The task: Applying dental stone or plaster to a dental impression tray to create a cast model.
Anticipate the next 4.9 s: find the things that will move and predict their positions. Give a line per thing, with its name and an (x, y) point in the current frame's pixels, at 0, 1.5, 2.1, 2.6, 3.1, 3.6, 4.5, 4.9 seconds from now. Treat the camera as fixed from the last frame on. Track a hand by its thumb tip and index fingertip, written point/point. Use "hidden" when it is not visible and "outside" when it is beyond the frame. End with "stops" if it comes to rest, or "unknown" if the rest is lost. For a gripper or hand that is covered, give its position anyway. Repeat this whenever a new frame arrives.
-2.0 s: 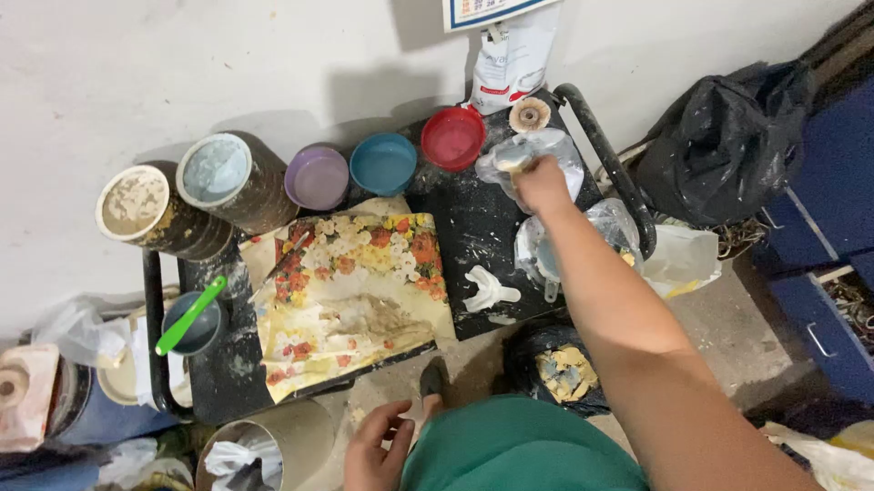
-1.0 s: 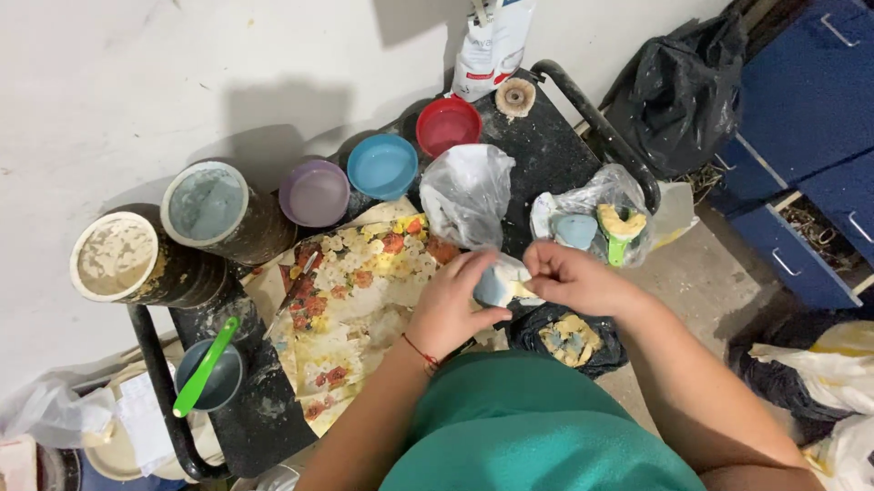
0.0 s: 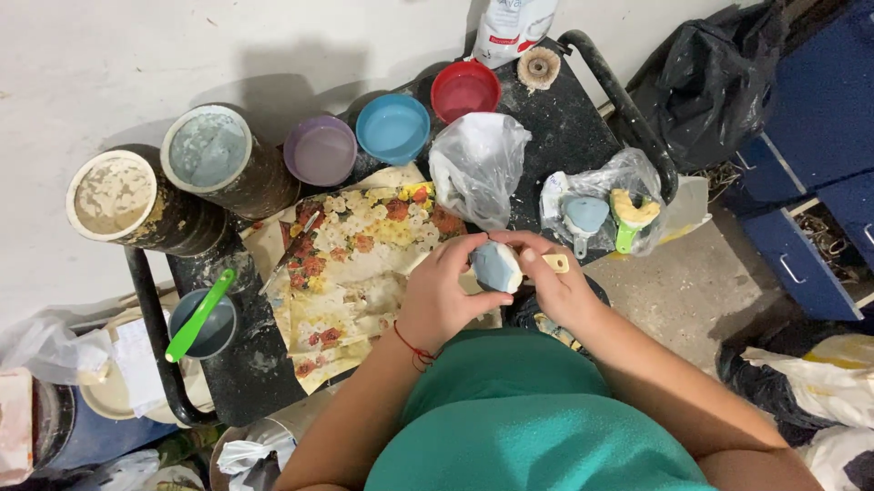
light blue dental stone cast: (490, 266) (498, 293) (443, 270) (460, 273) (575, 283) (652, 295) (665, 299) (679, 310)
cream-handled impression tray with white impression: (519, 266) (525, 283) (499, 259) (440, 266) stops
left hand: (509, 298)/(482, 233) (519, 316)/(500, 267) (422, 263)/(441, 242) (465, 270)/(473, 253) (582, 292)/(589, 268) (658, 297)/(658, 278) (670, 299)/(660, 284) (685, 313)/(671, 291)
right hand: (524, 249)/(492, 236) (522, 262)/(504, 266) (516, 237)/(503, 237) (501, 264)/(496, 264) (578, 302)/(573, 327) (662, 346)/(658, 327) (665, 338)/(651, 328) (640, 337)/(637, 363)

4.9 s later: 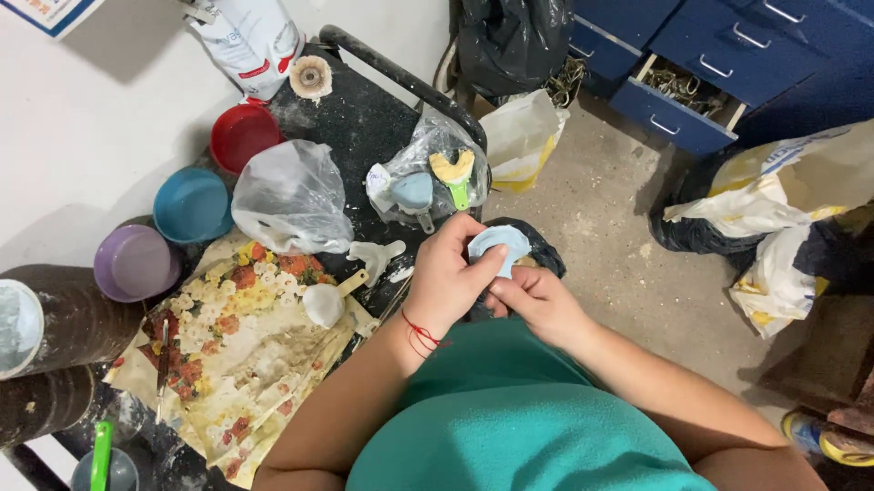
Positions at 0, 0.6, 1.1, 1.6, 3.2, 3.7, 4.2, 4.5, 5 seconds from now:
light blue dental stone cast: (498, 248) (493, 258) (454, 274) (403, 309) outside hidden hidden hidden hidden
left hand: (501, 250)/(486, 234) (494, 263)/(484, 246) (459, 274)/(457, 250) (411, 305)/(403, 295) outside unknown
right hand: (491, 284)/(501, 307) (496, 285)/(495, 321) (500, 262)/(482, 243) (443, 301)/(433, 303) (387, 395)/(364, 391) (413, 414)/(401, 400) (388, 265)/(382, 257) (380, 294)/(373, 294) (384, 311)/(391, 303)

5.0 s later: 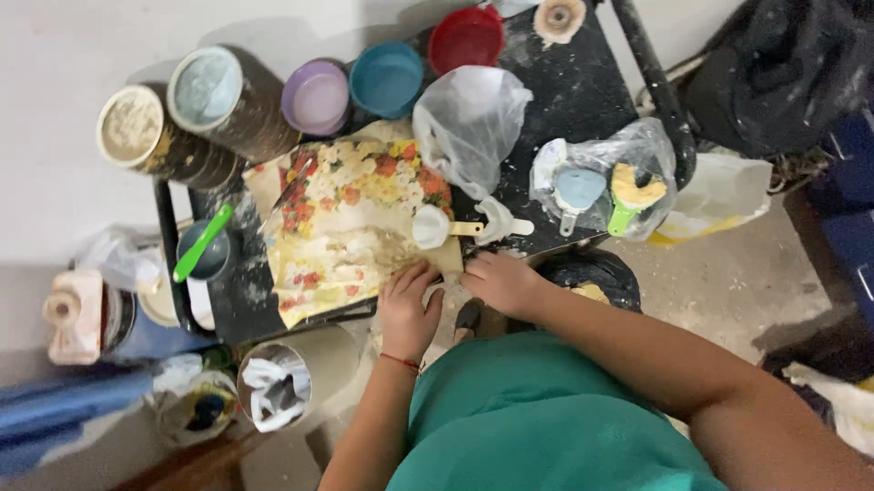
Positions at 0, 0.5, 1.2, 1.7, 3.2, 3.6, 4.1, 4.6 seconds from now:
white U-shaped impression tray: (501, 222) (501, 222) (504, 231) (488, 234) (549, 266) (546, 285) (539, 293) (525, 301)
left hand: (441, 288)/(436, 270) (442, 255)/(428, 195) (442, 254)/(428, 196) (501, 263)/(486, 174) (535, 292)/(577, 238) (516, 241)/(591, 264) (532, 278)/(558, 257) (535, 345)/(540, 264)
right hand: (460, 287)/(470, 283) (517, 268)/(516, 257) (533, 217)/(500, 197) (502, 267)/(514, 209) (600, 312)/(613, 329) (614, 299)/(620, 282) (520, 319)/(551, 280) (550, 297)/(536, 298)

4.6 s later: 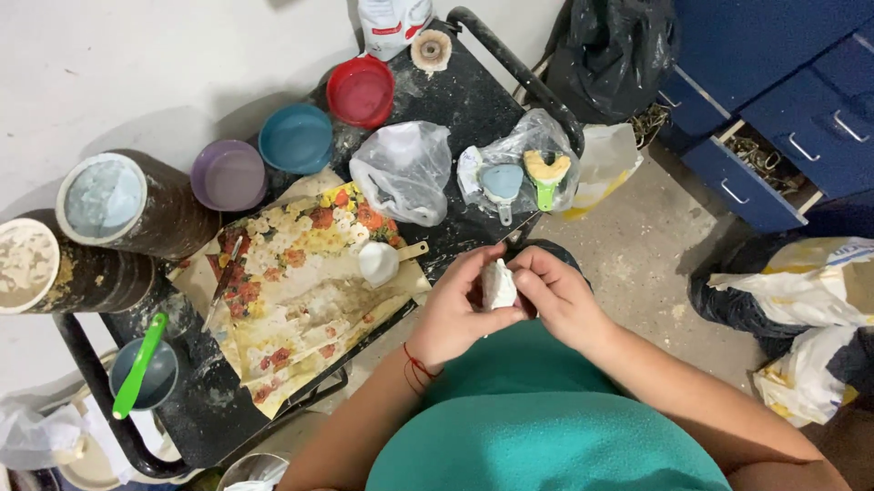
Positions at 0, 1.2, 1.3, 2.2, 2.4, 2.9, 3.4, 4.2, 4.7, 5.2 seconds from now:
white U-shaped impression tray: (498, 285) (479, 263) (486, 268) (461, 287) (457, 287) (457, 274) (467, 275) (352, 264) (387, 257) (365, 259)
left hand: (523, 320)/(499, 248) (492, 285)/(492, 250) (489, 286)/(494, 245) (447, 294)/(467, 255) (444, 293)/(457, 244) (441, 262)/(460, 231) (459, 270)/(466, 235) (367, 262)/(322, 244) (406, 274)/(370, 226) (397, 288)/(341, 244)
right hand: (518, 274)/(507, 280) (560, 282)/(564, 281) (565, 287)/(571, 284) (468, 301)/(466, 275) (466, 296)/(462, 282) (465, 280)/(461, 276) (479, 282)/(476, 275) (570, 269)/(560, 253) (469, 272)/(474, 265) (429, 202)/(423, 180)

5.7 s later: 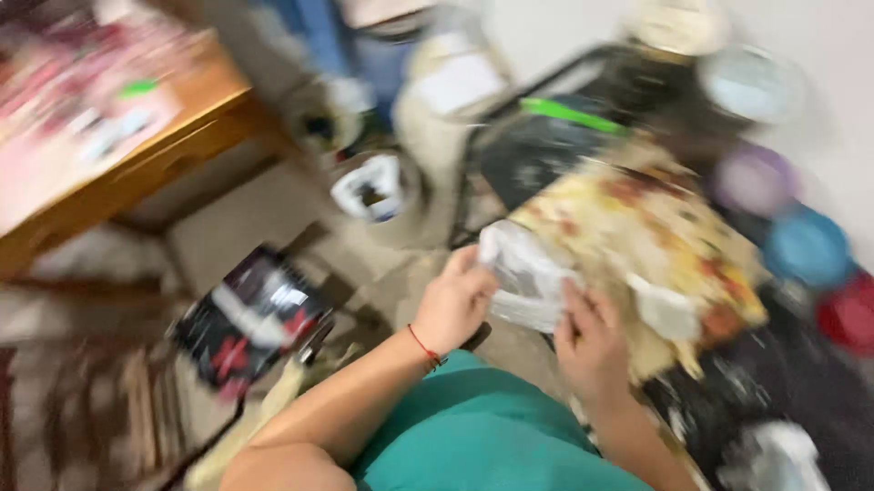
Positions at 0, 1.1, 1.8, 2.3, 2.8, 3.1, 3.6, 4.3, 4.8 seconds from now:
cream-handled impression tray with white impression: (669, 322) (669, 322) (669, 322) (684, 307) (342, 344) outside outside outside outside
white U-shaped impression tray: (661, 306) (661, 306) (661, 306) (677, 292) (326, 336) outside outside outside outside
small clear plastic bag: (526, 277) outside outside (8, 195) (8, 195) hidden hidden hidden hidden
left hand: (484, 295)/(489, 287) (7, 215)/outside unknown
right hand: (566, 317)/(560, 289) (451, 393)/(464, 349) (628, 328)/(671, 290) (662, 305)/(682, 277) (339, 338)/(335, 339) outside outside outside unknown

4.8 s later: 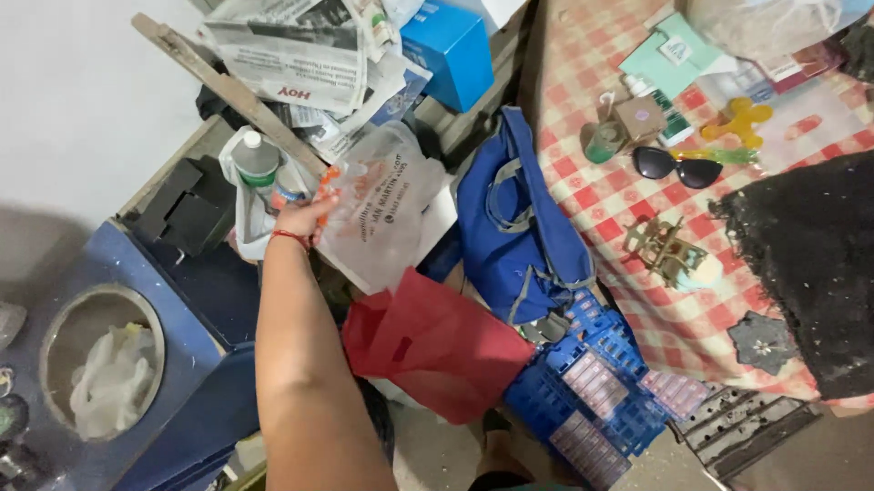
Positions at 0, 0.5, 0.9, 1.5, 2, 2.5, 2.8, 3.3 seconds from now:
cream-handled impression tray with white impression: outside (800, 490) outside hidden hidden hidden hidden hidden
white U-shaped impression tray: outside (814, 456) outside hidden hidden outside outside outside
white plastic bag with orange print: (378, 205) (488, 206) outside outside outside outside outside outside
left hand: (339, 199)/(321, 207) (417, 284)/(423, 281) outside outside outside outside outside outside

